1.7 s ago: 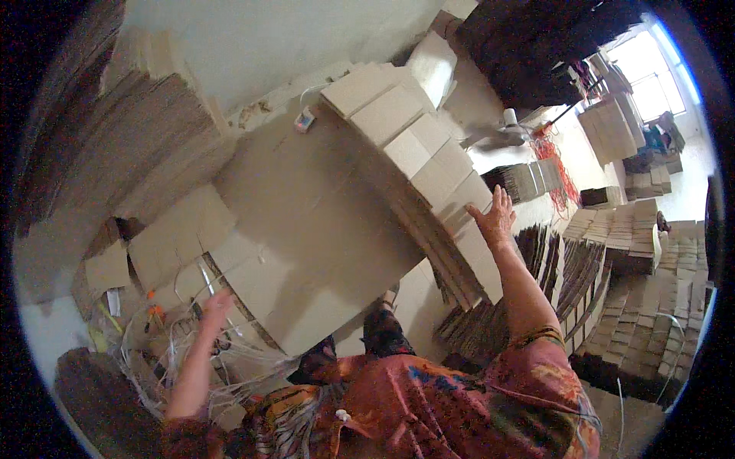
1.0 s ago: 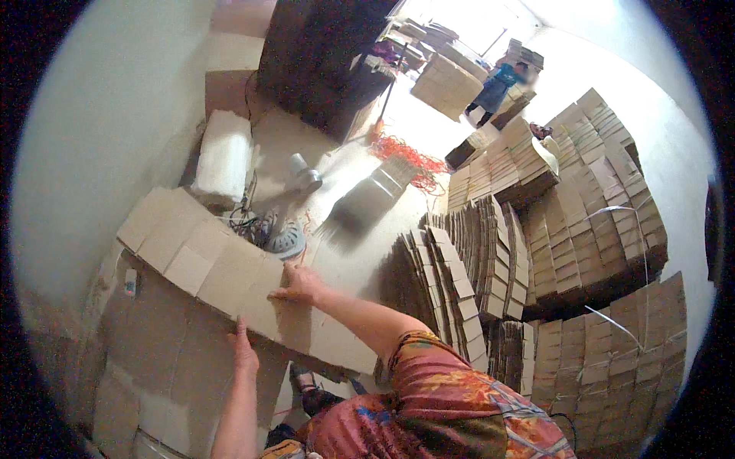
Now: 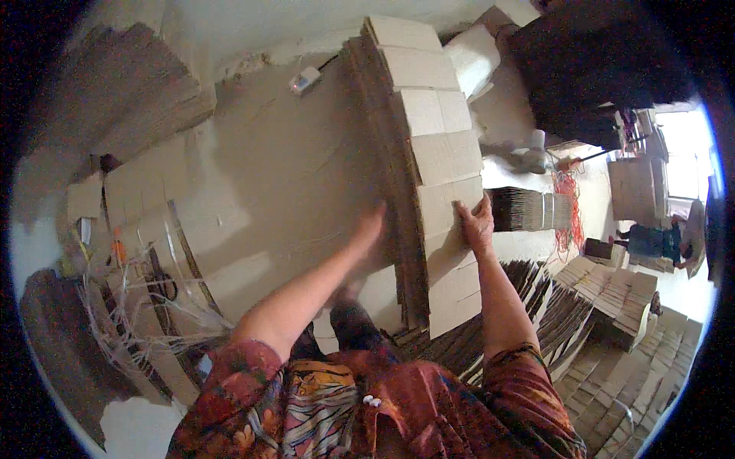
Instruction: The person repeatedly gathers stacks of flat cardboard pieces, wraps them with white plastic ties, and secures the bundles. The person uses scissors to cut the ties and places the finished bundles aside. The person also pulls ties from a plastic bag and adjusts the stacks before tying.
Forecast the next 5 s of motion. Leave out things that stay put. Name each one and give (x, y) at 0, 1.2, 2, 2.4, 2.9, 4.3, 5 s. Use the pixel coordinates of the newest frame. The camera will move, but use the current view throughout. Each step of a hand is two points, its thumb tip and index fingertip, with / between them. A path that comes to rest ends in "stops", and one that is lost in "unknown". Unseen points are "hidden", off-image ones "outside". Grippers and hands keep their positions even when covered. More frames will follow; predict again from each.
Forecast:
large stack of flat cardboard pieces: (431, 178) (423, 181) (430, 177) (427, 168) (418, 179) (431, 183) (420, 167)
left hand: (382, 203)/(380, 206) (356, 206)/(354, 204) (376, 177)/(382, 181) (377, 178)/(384, 181) (374, 183)/(380, 185) (374, 177)/(375, 178) (354, 148)/(371, 149)
right hand: (457, 205)/(483, 192) (468, 209)/(479, 192) (479, 208)/(489, 194) (476, 214)/(487, 198) (475, 232)/(486, 213) (486, 239)/(492, 223) (480, 191)/(486, 170)

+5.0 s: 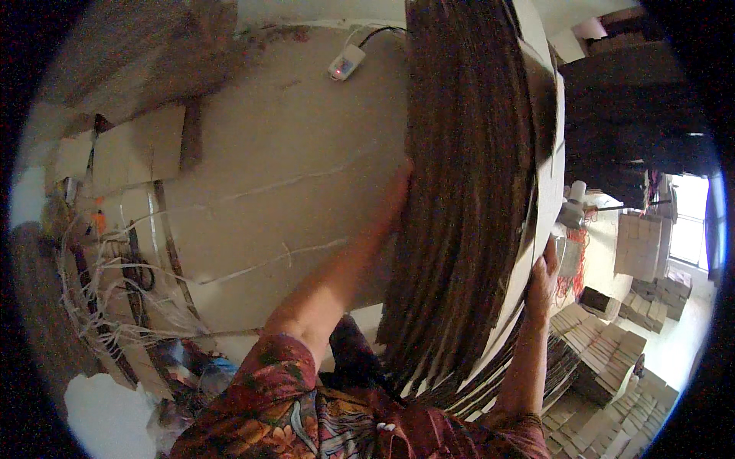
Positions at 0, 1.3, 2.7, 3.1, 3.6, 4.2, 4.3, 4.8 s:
large stack of flat cardboard pieces: (471, 207) (469, 212) (447, 242) (479, 241) (432, 230) (430, 230) (430, 232) (434, 237)
left hand: (397, 163)/(413, 166) (400, 227)/(420, 236) (382, 228)/(379, 222) (408, 234)/(400, 207) (371, 242)/(365, 228) (387, 250)/(374, 238) (393, 246)/(377, 231) (407, 253)/(377, 225)
right hand: (535, 256)/(541, 227) (559, 277)/(554, 248) (492, 270)/(482, 266) (502, 284)/(492, 279) (484, 251)/(473, 250) (480, 250)/(468, 250) (481, 252)/(469, 252) (469, 260)/(495, 238)

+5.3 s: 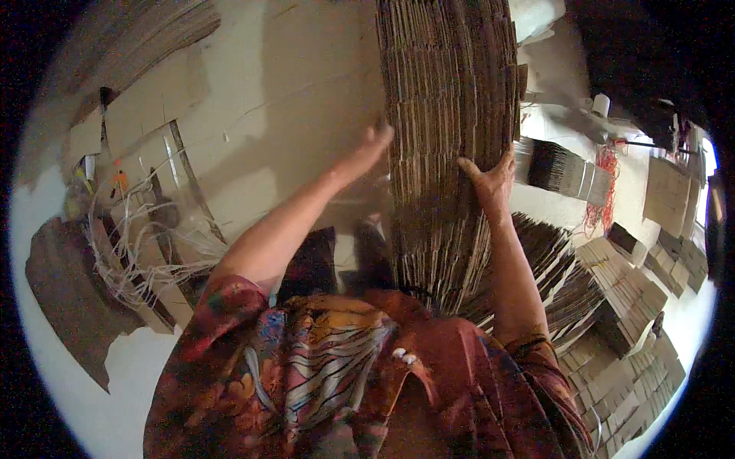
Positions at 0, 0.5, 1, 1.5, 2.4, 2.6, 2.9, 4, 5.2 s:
large stack of flat cardboard pieces: (450, 149) (445, 148) (444, 142) (443, 133) (498, 107) (555, 106) hidden (645, 125) (282, 175)
white plastic tie: (339, 202) (335, 199) (311, 189) (448, 176) stops
left hand: (387, 139)/(375, 123) (363, 169)/(368, 174) (374, 134)/(348, 119) (410, 141)/(390, 127) (404, 118)/(424, 108) (458, 120)/(434, 70) (584, 141)/outside (525, 75)/(496, 34) (209, 172)/(249, 167)
right hand: (462, 163)/(513, 144) (462, 162)/(512, 144) (464, 165)/(512, 150) (465, 154)/(510, 144) (565, 169)/(534, 153) (607, 194)/(579, 163) (654, 244)/(640, 178) (581, 187)/(571, 161) (351, 154)/(343, 146)

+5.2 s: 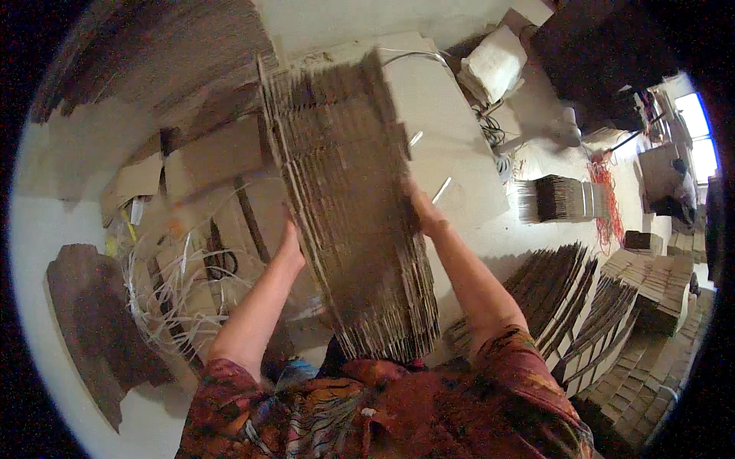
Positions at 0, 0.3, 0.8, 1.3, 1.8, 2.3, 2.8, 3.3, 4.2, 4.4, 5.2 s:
large stack of flat cardboard pieces: (350, 207) (376, 205) (395, 201) (387, 202) (376, 207) (378, 210) (406, 204) (388, 200) (372, 200) (361, 205) (395, 207)
left hand: (288, 203)/(318, 207) (308, 203)/(337, 206) (335, 204)/(337, 203) (322, 205)/(319, 210) (301, 219)/(297, 219) (312, 241)/(303, 238) (361, 219)/(347, 210) (338, 221)/(350, 221) (358, 207)/(341, 183) (424, 185)/(422, 153) (359, 199)/(336, 193)
right hand: (405, 179)/(394, 183) (403, 195)/(415, 182) (424, 192)/(444, 173) (423, 196)/(446, 172) (423, 195)/(446, 171) (424, 195)/(445, 169) (445, 193)/(445, 191) (429, 198)/(429, 196) (429, 189)/(423, 187) (426, 190)/(418, 184) (442, 180)/(435, 185)

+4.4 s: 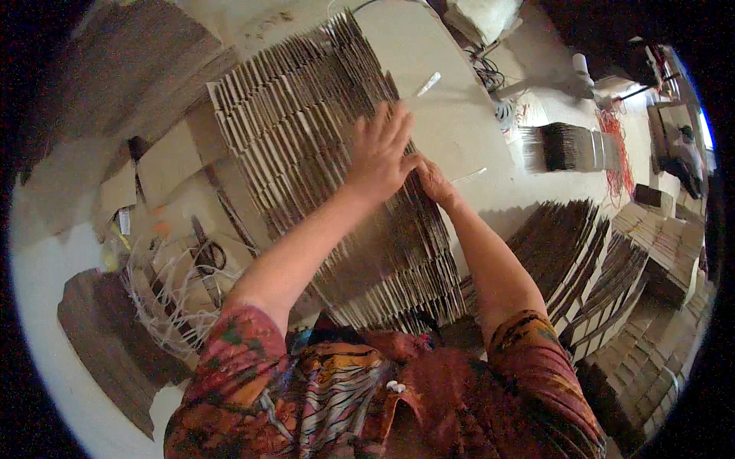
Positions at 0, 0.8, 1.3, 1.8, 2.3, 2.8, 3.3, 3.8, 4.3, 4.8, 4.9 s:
large stack of flat cardboard pieces: (339, 184) (380, 179) (368, 186) (356, 173) (353, 171) (351, 171) stops
left hand: (410, 156)/(404, 117) (336, 176)/(311, 170) (360, 190)/(338, 159) (408, 215)/(400, 176) (276, 117)/(257, 97) (272, 121)/(251, 103) (270, 123)/(258, 111) (271, 125)/(273, 101) (280, 116)/(268, 95) (294, 111)/(281, 90) (295, 110)/(281, 89)
right hand: (415, 158)/(407, 149) (434, 145)/(428, 148) (408, 163)/(419, 151) (409, 162)/(415, 151) (409, 162)/(412, 150) (408, 164)/(415, 151) stops

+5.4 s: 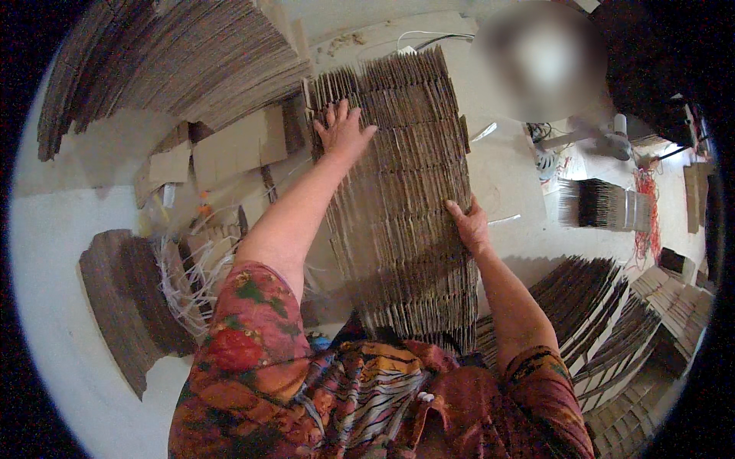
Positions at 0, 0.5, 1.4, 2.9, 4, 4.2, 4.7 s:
left hand: (366, 130)/(356, 107) (359, 131)/(356, 97) (379, 121)/(368, 99) (401, 113)/(397, 87) (432, 114)/(412, 84) (433, 115)/(419, 83) (438, 117)/(423, 90)

